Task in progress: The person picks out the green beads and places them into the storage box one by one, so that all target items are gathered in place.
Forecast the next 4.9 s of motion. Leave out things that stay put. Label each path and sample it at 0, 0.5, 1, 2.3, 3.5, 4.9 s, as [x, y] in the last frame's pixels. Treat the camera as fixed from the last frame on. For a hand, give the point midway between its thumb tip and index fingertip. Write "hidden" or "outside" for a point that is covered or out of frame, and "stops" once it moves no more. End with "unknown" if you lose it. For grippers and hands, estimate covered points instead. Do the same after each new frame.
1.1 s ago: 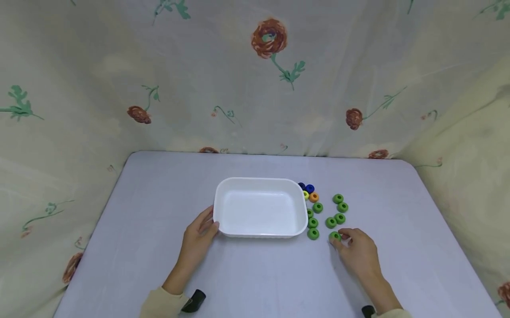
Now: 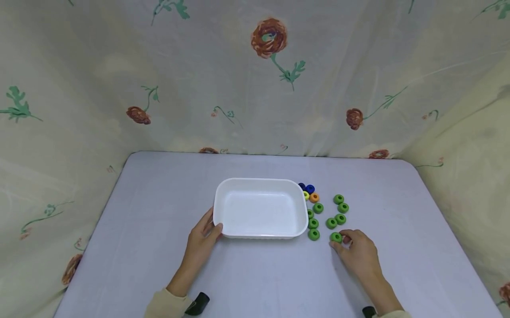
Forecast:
green bead: [336, 238] [335, 235] [320, 220] [271, 216] [270, 220] [270, 220]
right hand: [336, 234] [335, 231] [320, 216] [275, 214] [275, 218] [317, 224]

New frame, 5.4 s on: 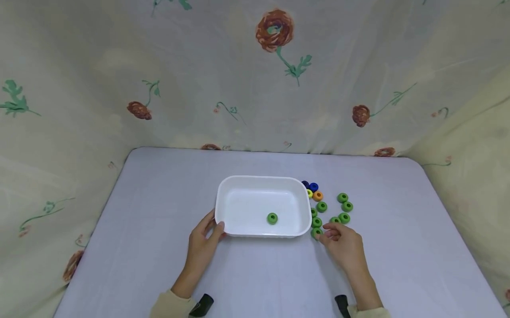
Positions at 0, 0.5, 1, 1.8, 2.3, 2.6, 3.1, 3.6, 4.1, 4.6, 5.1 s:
green bead: [316, 233] [316, 232] [317, 233] [316, 233] [317, 232] [326, 227] [319, 211] [295, 209] [282, 214] [280, 218] [277, 218]
right hand: [322, 227] [319, 230] [319, 231] [319, 231] [319, 231] [328, 225] [319, 210] [297, 208] [286, 212] [284, 218] [281, 216]

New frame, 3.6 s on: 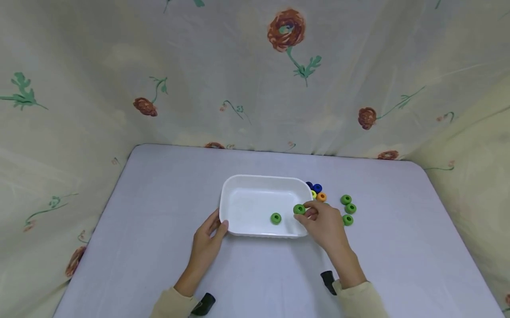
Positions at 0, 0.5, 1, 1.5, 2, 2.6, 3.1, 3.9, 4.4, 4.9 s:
green bead: [300, 209] [286, 214] [284, 218] stops
right hand: [301, 209] [290, 213] [287, 218] [285, 217] [285, 209] [333, 208] [341, 219] stops

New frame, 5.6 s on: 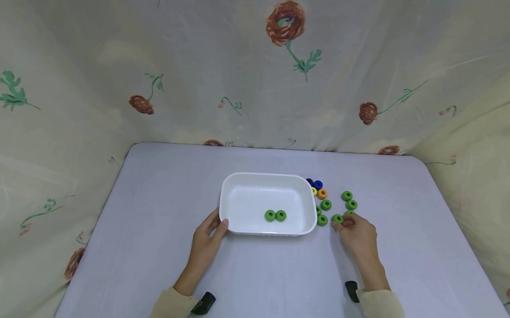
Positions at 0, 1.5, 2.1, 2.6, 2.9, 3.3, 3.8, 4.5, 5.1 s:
green bead: [337, 220] [295, 202] [283, 204] [279, 204] [277, 203] [275, 207] stops
right hand: [338, 218] [298, 201] [286, 202] [283, 202] [280, 201] [280, 203] [281, 205] [315, 190] [326, 209]

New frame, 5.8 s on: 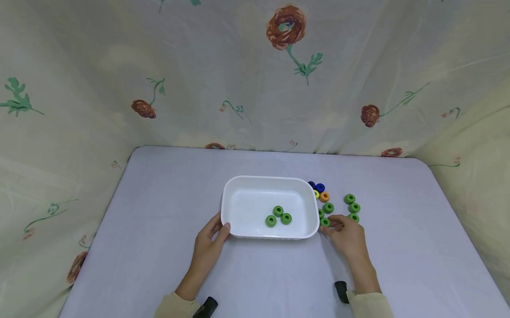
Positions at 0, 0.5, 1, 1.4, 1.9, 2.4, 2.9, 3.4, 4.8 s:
green bead: [325, 223] [325, 222] [328, 220] [332, 214] [314, 205] [291, 207] [288, 208] [286, 207] [282, 211]
right hand: [326, 220] [326, 220] [328, 219] [331, 211] [316, 203] [293, 205] [291, 205] [288, 205] [296, 195]

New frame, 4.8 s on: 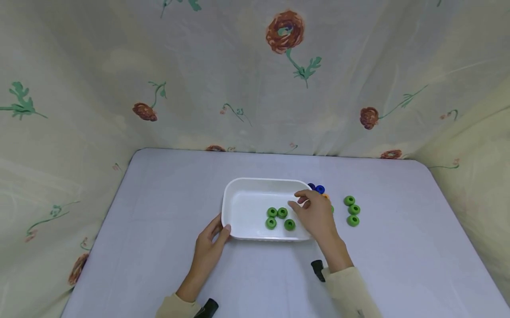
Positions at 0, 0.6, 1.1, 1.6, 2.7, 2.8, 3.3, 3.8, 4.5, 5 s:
green bead: [353, 221] [353, 221] [353, 221] [352, 220] [351, 218] [350, 217] [338, 207] [305, 203] [289, 212] [289, 215]
right hand: [296, 197] [347, 204] [354, 212] [352, 218] [351, 217] [351, 216] [338, 205] [308, 202] [293, 211] [292, 214]

